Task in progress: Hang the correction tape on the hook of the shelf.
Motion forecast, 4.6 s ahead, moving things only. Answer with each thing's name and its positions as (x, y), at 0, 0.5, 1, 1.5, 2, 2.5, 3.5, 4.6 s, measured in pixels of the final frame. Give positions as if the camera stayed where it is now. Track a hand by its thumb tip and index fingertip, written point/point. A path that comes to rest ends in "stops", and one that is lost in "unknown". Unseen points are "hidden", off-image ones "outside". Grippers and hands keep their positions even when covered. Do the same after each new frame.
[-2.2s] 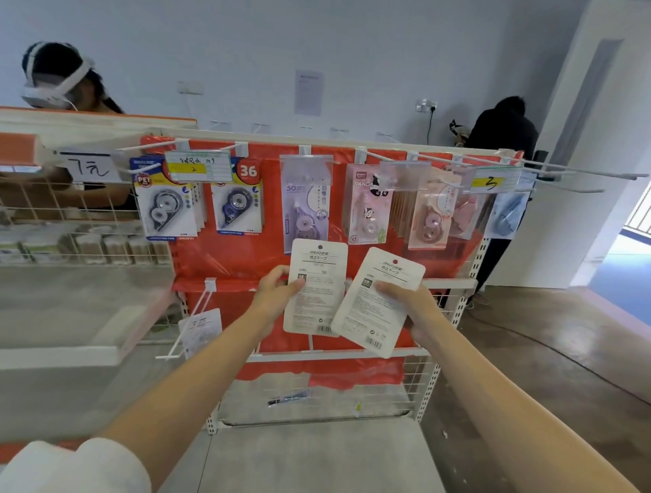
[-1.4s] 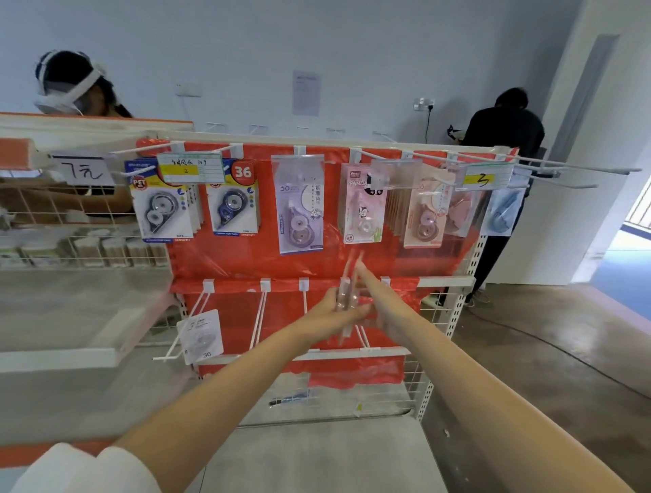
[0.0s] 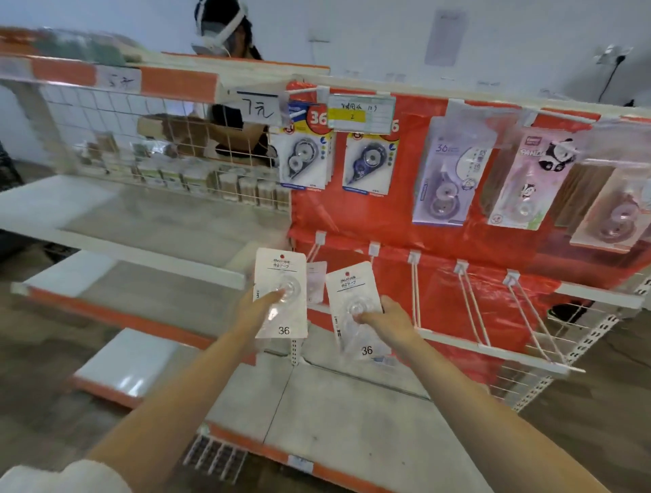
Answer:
white correction tape pack: (357, 311) (299, 331) (295, 327) (306, 302) (304, 276) (304, 276) (304, 276) hidden
white correction tape pack: (281, 294) (234, 314) (239, 306) (248, 296) (260, 285) (283, 271) (292, 324) (299, 266)
left hand: (290, 292)/(288, 282) (235, 320)/(235, 312) (241, 310)/(243, 301) (248, 301)/(251, 294) (264, 289)/(265, 281) (292, 275)/(296, 265) (254, 311)/(254, 300) (292, 287)/(295, 276)
right hand: (356, 315)/(364, 308) (296, 334)/(307, 327) (294, 332)/(306, 331) (303, 300)/(316, 299) (322, 292)/(321, 276) (302, 288)/(308, 270) (295, 334)/(307, 317) (341, 287)/(340, 268)

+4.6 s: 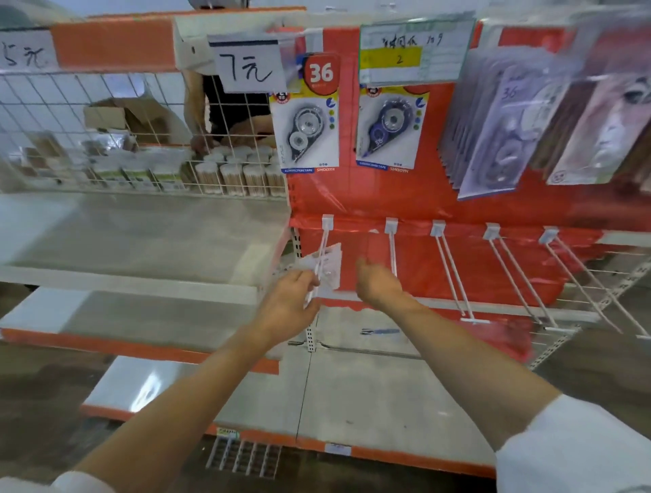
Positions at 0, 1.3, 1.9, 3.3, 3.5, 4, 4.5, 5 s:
left hand: (317, 295)/(317, 280) outside outside outside outside outside outside outside
right hand: (371, 281)/(363, 258) outside outside outside outside outside outside outside

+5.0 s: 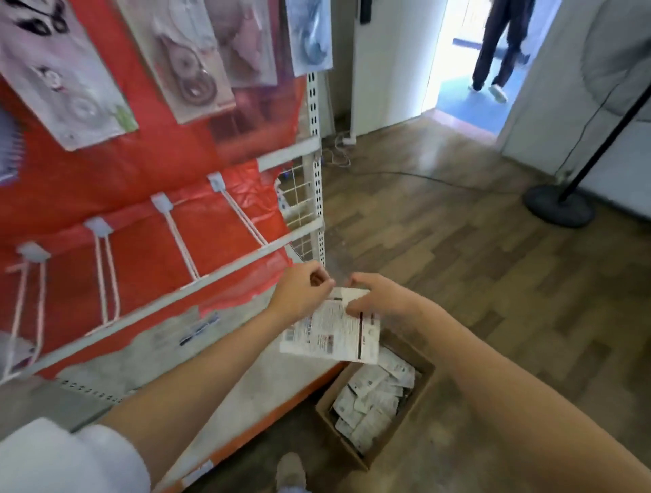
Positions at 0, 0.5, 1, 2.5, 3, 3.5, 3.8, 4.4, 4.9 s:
pink panda correction tape pack: (328, 327) (217, 291) outside outside outside outside outside outside outside
white correction tape pack: (370, 341) (170, 327) outside outside outside outside outside outside outside
left hand: (330, 284)/(330, 289) (189, 295)/(194, 281) outside outside outside outside outside outside outside
right hand: (347, 310)/(341, 295) (196, 247)/(200, 231) outside outside outside outside outside outside outside

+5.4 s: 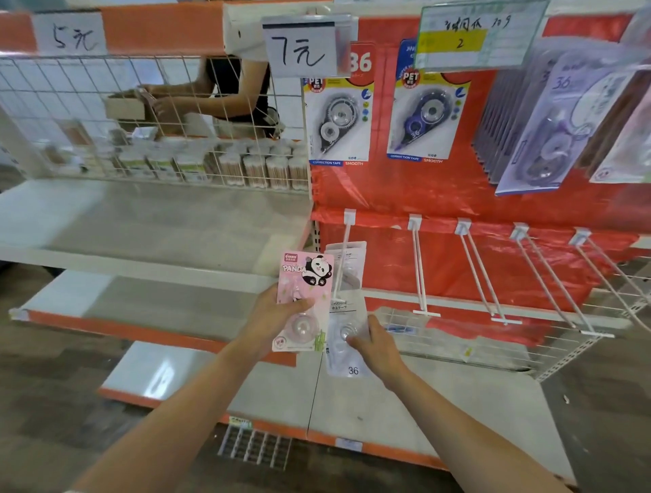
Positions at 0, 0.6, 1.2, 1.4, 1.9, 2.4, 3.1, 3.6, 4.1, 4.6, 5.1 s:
pink panda correction tape pack: (303, 302) (304, 303) (301, 298) (297, 295) (351, 272) (475, 252) outside outside outside outside outside
white correction tape pack: (348, 333) (344, 332) (356, 302) (361, 292) (351, 278) (342, 264) (342, 264) (342, 264) (342, 264) hidden hidden
left hand: (314, 304)/(312, 289) (314, 306)/(312, 292) (309, 301)/(307, 287) (306, 299)/(305, 284) (366, 272)/(356, 258) (478, 246)/(463, 227) outside/(630, 217) outside outside/(637, 200) (617, 210)/(610, 198) outside
right hand: (350, 336)/(358, 328) (344, 333)/(352, 328) (353, 298)/(361, 292) (355, 292)/(365, 284) (414, 268)/(402, 251) (502, 263)/(490, 247) outside outside outside outside outside

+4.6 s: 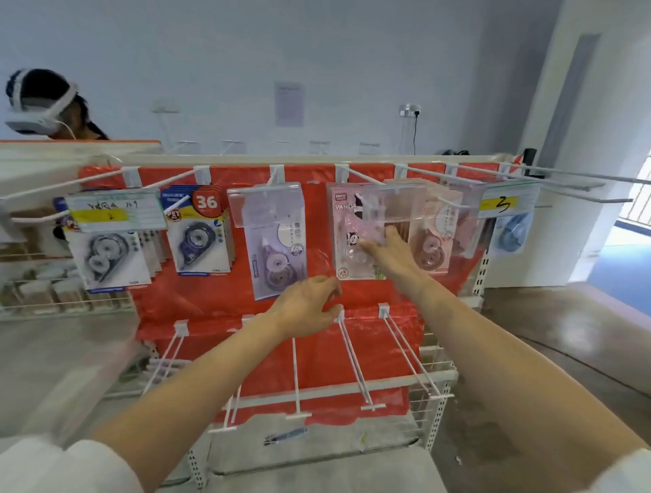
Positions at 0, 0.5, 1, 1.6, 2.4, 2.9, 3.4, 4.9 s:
purple correction tape pack: hidden hidden outside outside outside outside outside (547, 466)
white correction tape pack: hidden hidden hidden outside outside outside outside (488, 430)
left hand: (341, 302)/(338, 292) (387, 318)/(389, 308) (496, 390)/(496, 377) outside outside outside outside (502, 382)/(511, 404)
right hand: (360, 240)/(372, 238) (386, 256)/(402, 245) (523, 333)/(528, 320) outside outside outside outside (537, 410)/(537, 414)

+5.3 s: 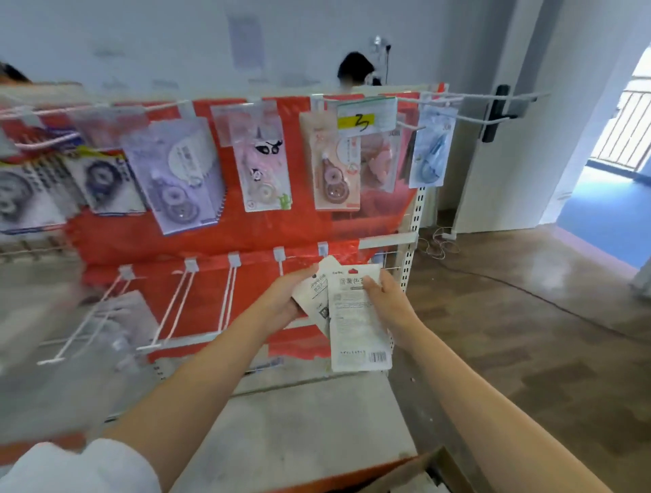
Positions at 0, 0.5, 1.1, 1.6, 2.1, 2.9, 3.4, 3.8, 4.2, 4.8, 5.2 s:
purple correction tape pack: (359, 318) (255, 294) (203, 280) (195, 279) (155, 286) (120, 290) (27, 359) outside outside outside (26, 335)
white correction tape pack: (317, 295) (199, 271) (116, 274) (120, 298) (127, 281) (138, 283) (73, 360) (56, 394) (51, 386) (80, 338) (63, 320)
left hand: (319, 270)/(329, 277) (230, 300)/(224, 267) (135, 271)/(132, 254) (139, 253)/(163, 262) (154, 277)/(172, 271) (134, 294)/(128, 283) (38, 353)/(31, 351) outside outside outside (27, 333)/(33, 320)
right hand: (359, 276)/(356, 278) (247, 258)/(247, 260) (194, 273)/(190, 261) (180, 268)/(198, 262) (174, 279)/(165, 268) (160, 292)/(193, 269) (122, 350)/(124, 350) (88, 389)/(103, 369) (82, 381)/(105, 371) (109, 335)/(129, 329) (140, 314)/(142, 304)

